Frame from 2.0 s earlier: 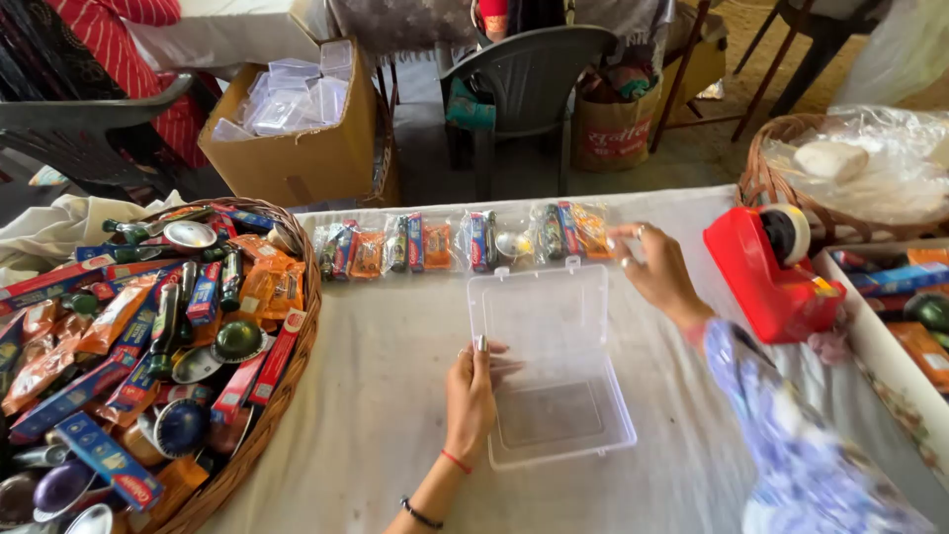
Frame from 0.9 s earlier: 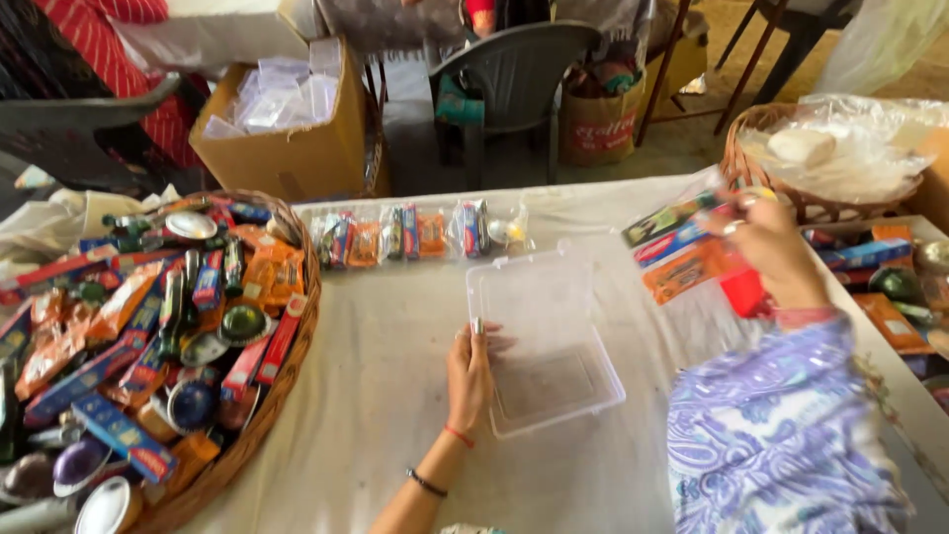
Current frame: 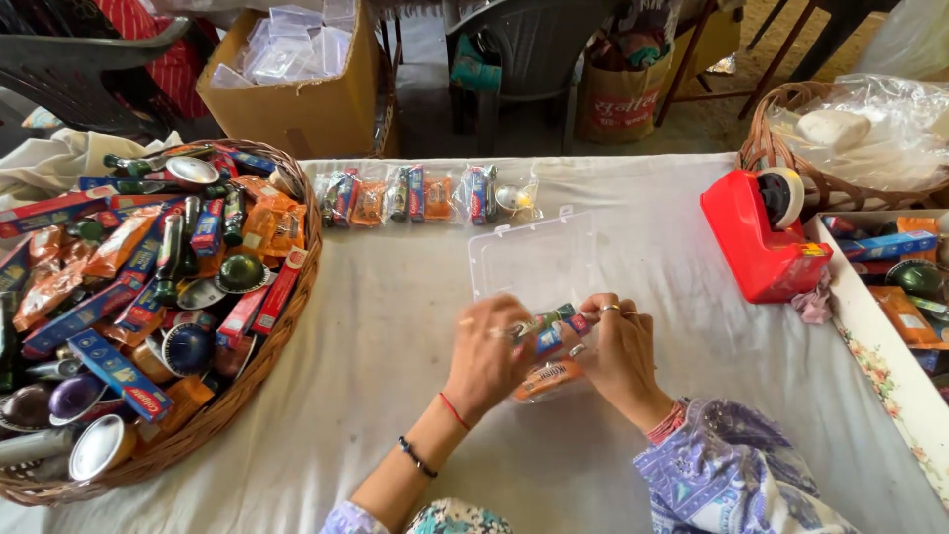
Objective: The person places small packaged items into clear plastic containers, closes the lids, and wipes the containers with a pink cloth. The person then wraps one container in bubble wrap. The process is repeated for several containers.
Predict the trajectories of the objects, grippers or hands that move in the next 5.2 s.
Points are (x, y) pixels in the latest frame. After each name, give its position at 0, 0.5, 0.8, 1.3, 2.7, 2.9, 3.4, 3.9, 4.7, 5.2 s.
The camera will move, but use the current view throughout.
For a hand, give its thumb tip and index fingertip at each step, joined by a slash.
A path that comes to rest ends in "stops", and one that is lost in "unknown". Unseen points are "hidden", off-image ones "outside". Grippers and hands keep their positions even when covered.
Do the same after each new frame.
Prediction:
clear plastic hinged container: (543, 319) (543, 319) (543, 319) (543, 319) (562, 350) (558, 349) (557, 348) (571, 338) (569, 335) (541, 332)
toiletry packet with orange sachet: (550, 353) (553, 349) (553, 350) (554, 349) (552, 349) (549, 349) (551, 348) (560, 338) (557, 335) (533, 335)
pink cloth: (813, 304) (813, 304) (813, 304) (813, 304) (813, 304) (813, 304) (813, 304) (813, 304) (684, 309) (615, 293)
left hand: (521, 324)/(505, 300) (547, 374)/(544, 332) (544, 375)/(549, 333) (530, 383)/(549, 333) (524, 344)/(520, 303) (537, 372)/(531, 306) (538, 386)/(531, 313) (543, 411)/(537, 304) (548, 399)/(520, 295) (550, 387)/(480, 289)
right hand: (562, 328)/(584, 309) (587, 331)/(583, 322) (603, 366)/(583, 359) (585, 362)/(584, 345) (611, 314)/(605, 330) (595, 351)/(599, 331) (591, 401)/(580, 297) (607, 381)/(598, 284) (699, 294)/(698, 284) (568, 342)/(554, 303)

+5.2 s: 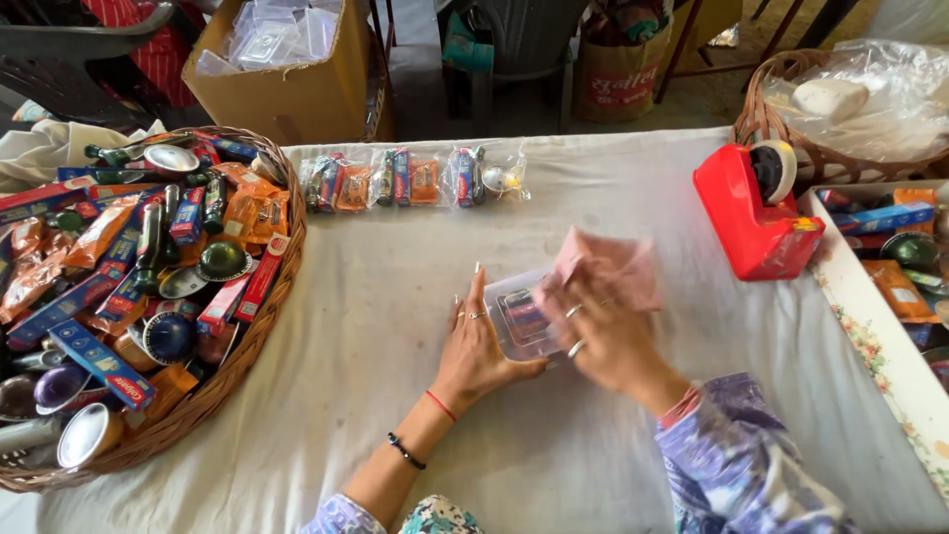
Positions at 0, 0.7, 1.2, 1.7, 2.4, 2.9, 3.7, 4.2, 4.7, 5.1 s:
clear plastic hinged container: (534, 313) (514, 311) (538, 315) (521, 328) (539, 314) (577, 325) (563, 309) (584, 324) (527, 297) (512, 271)
toiletry packet with orange sachet: (526, 316) (530, 314) (532, 312) hidden hidden (574, 325) (559, 303) (582, 318) (525, 294) (515, 268)
pink cloth: (608, 273) (573, 302) (572, 288) (571, 287) (594, 270) (600, 274) (613, 261) (644, 262) (562, 294) (510, 326)
left hand: (543, 368)/(473, 270) (543, 372)/(481, 273) (544, 370)/(501, 272) (541, 378)/(505, 277) (552, 363)/(492, 261) (561, 386)/(530, 282) (543, 341)/(529, 292) (498, 321)/(534, 314) (515, 319)/(517, 289) (496, 314)/(511, 297)
right hand: (560, 322)/(546, 284) (533, 358)/(524, 307) (574, 332)/(569, 304) (531, 349)/(525, 291) (558, 311)/(560, 259) (595, 291)/(606, 257) (630, 277)/(621, 257) (658, 262)/(642, 239) (579, 313)/(558, 294) (546, 372)/(504, 347)

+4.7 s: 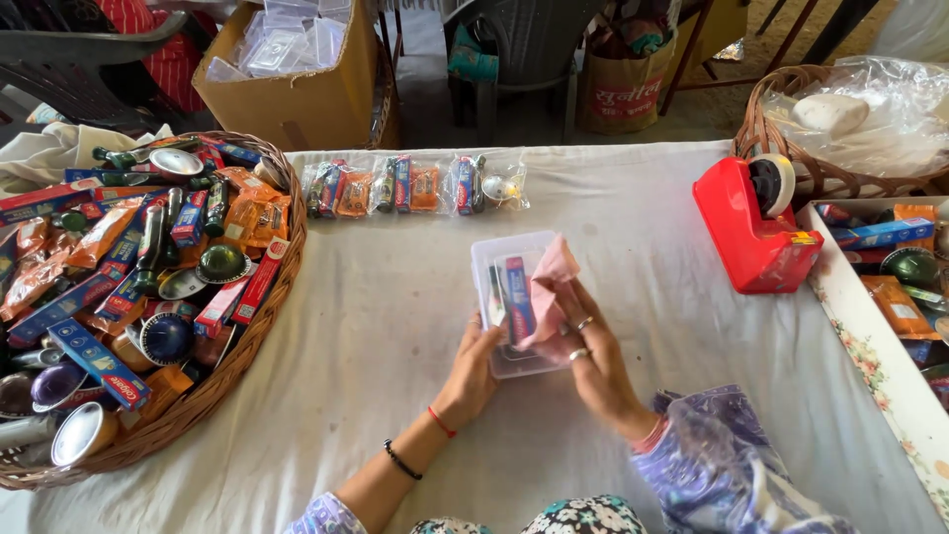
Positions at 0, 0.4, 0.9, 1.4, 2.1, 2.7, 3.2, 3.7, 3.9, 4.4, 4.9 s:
clear plastic hinged container: (519, 304) (505, 278) (555, 317) (543, 311) (512, 286) (577, 342) (531, 305) (546, 293) (547, 294) (578, 259) (632, 232)
toiletry packet with orange sachet: (517, 301) (508, 275) (551, 324) (541, 315) (516, 295) (573, 345) (529, 309) (532, 293) (535, 293) (566, 261) (622, 231)
pink cloth: (553, 301) (501, 333) (610, 328) (608, 346) (565, 342) (622, 268) (585, 383) (538, 343) (550, 330) (586, 286) (636, 253)
left hand: (508, 325)/(510, 296) (489, 321)/(505, 304) (519, 332)/(540, 317) (500, 332)/(494, 301) (479, 316)/(493, 302) (534, 350)/(531, 309) (482, 312)/(488, 295) (500, 313)/(498, 288) (503, 321)/(497, 293) (521, 334)/(501, 294) (538, 356)/(523, 308)
right hand: (571, 320)/(551, 301) (538, 379)/(495, 354) (611, 343)/(598, 273) (592, 343)/(595, 306) (611, 309)/(569, 297) (650, 285)/(595, 273) (582, 316)/(576, 354) (532, 397)/(540, 321) (554, 371)/(548, 316) (587, 332)/(588, 281) (627, 289)/(640, 247)

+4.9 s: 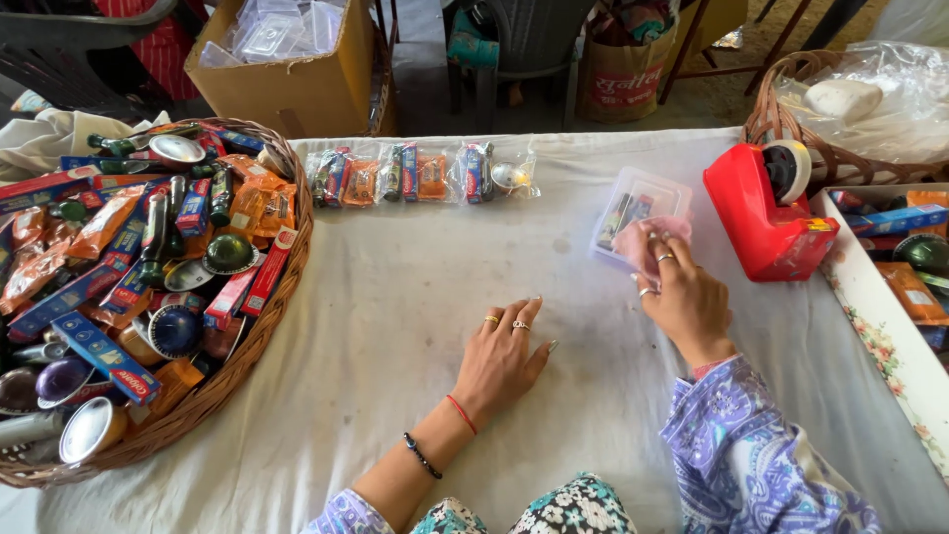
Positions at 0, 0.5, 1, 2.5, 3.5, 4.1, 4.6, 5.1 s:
clear plastic hinged container: (641, 223) (654, 209) (644, 163) stops
toiletry packet with orange sachet: (630, 221) (645, 205) (641, 161) stops
pink cloth: (647, 243) (637, 229) (601, 166) hidden (649, 242) (597, 258) (571, 279) (586, 340)
clear plastic hinged container: hidden hidden hidden hidden (581, 303) (563, 311) (551, 313) (551, 302)
left hand: (549, 346)/(533, 299) (545, 347)/(533, 298) (542, 345)/(529, 296) (550, 344)/(538, 293) (558, 376)/(507, 272) (558, 373)/(487, 265) (554, 369)/(487, 265) (542, 362)/(483, 264)
right hand: (637, 279)/(651, 237) (621, 257)/(638, 225) (584, 184)/(610, 160) unknown

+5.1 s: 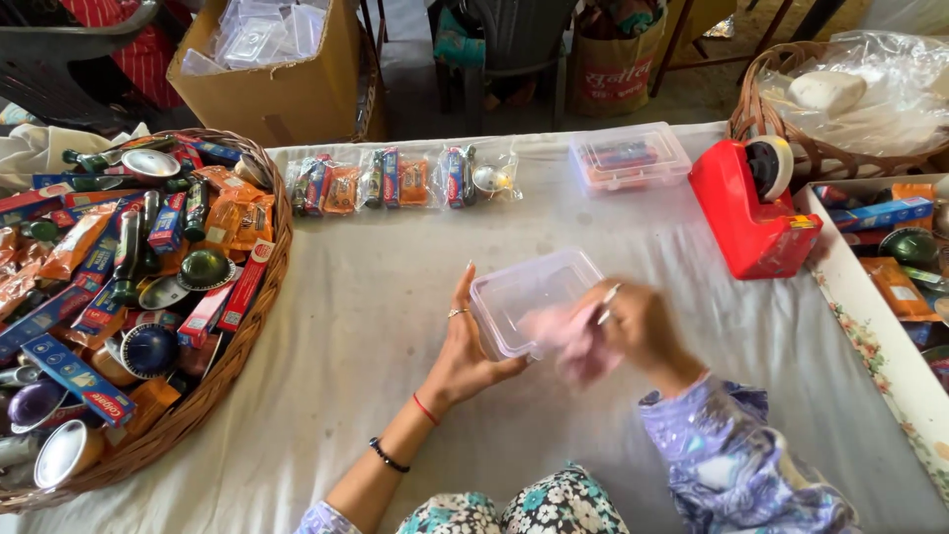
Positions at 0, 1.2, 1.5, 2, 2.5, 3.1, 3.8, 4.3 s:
pink cloth: (575, 338) (655, 203) stops
clear plastic hinged container: (537, 303) (569, 313) (557, 295) (513, 313) (512, 313) (546, 293) (528, 276) (528, 276)
toiletry packet with round capsule: (480, 174) (480, 174) (480, 174) (480, 174) (508, 183) (562, 306) (547, 303) (542, 302)
left hand: (529, 364)/(467, 266) (534, 385)/(489, 270) (530, 391)/(459, 267) (456, 400)/(423, 274) (459, 399)/(425, 274) (530, 389)/(456, 277) (544, 346)/(543, 309) (526, 341)/(532, 305)
right hand: (611, 312)/(581, 308) (624, 244)/(628, 233) (565, 206)/(565, 199) (504, 157)/(512, 132) (542, 165)/(541, 166) (614, 279)/(618, 278) (589, 286)/(593, 286) (586, 305)/(594, 277)

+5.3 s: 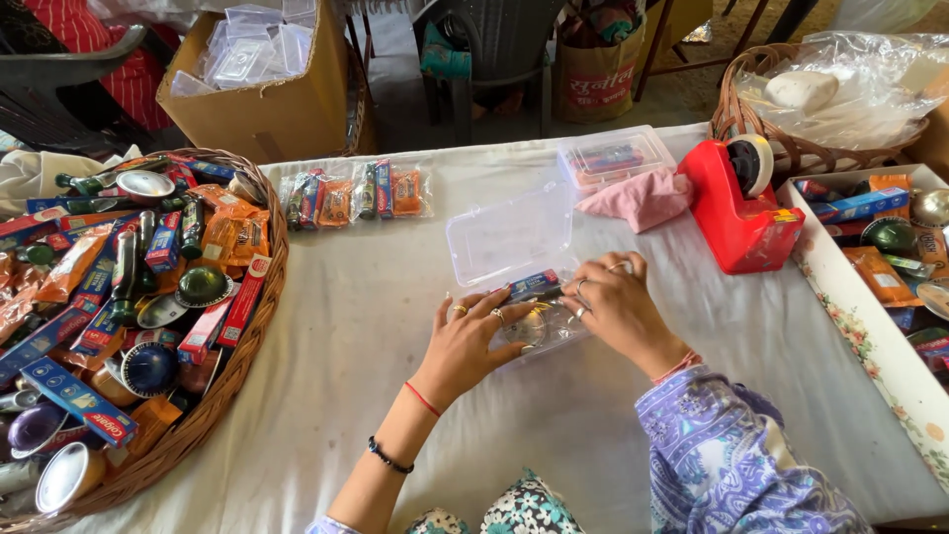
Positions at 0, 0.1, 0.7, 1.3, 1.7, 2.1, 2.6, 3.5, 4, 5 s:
pink cloth: (639, 199) (639, 199) (639, 199) (639, 199) (639, 199) (639, 199) (639, 199) (639, 199) (639, 199) (778, 297)
clear plastic hinged container: (520, 276) (520, 276) (520, 276) (522, 276) (528, 304) (538, 319) (539, 320) (532, 297) (515, 179) (525, 170)
toiletry packet with round capsule: (535, 307) (534, 305) (537, 307) (532, 308) (523, 322) (528, 317) (525, 319) (516, 296) (505, 177) (519, 169)
left hand: (525, 348)/(529, 304) (523, 350)/(526, 301) (523, 350)/(528, 303) (520, 350)/(525, 298) (429, 297)/(431, 257) (504, 355)/(500, 307) (513, 381)/(504, 304) (518, 363)/(478, 274) (515, 347)/(475, 277) (495, 347)/(464, 281)
right hand: (566, 302)/(569, 291) (571, 310)/(569, 295) (575, 317)/(575, 297) (574, 293)/(579, 248) (603, 264)/(579, 274) (596, 269)/(585, 260) (582, 368)/(558, 270) (568, 333)/(555, 261) (548, 211)/(550, 159) (765, 322)/(762, 294)

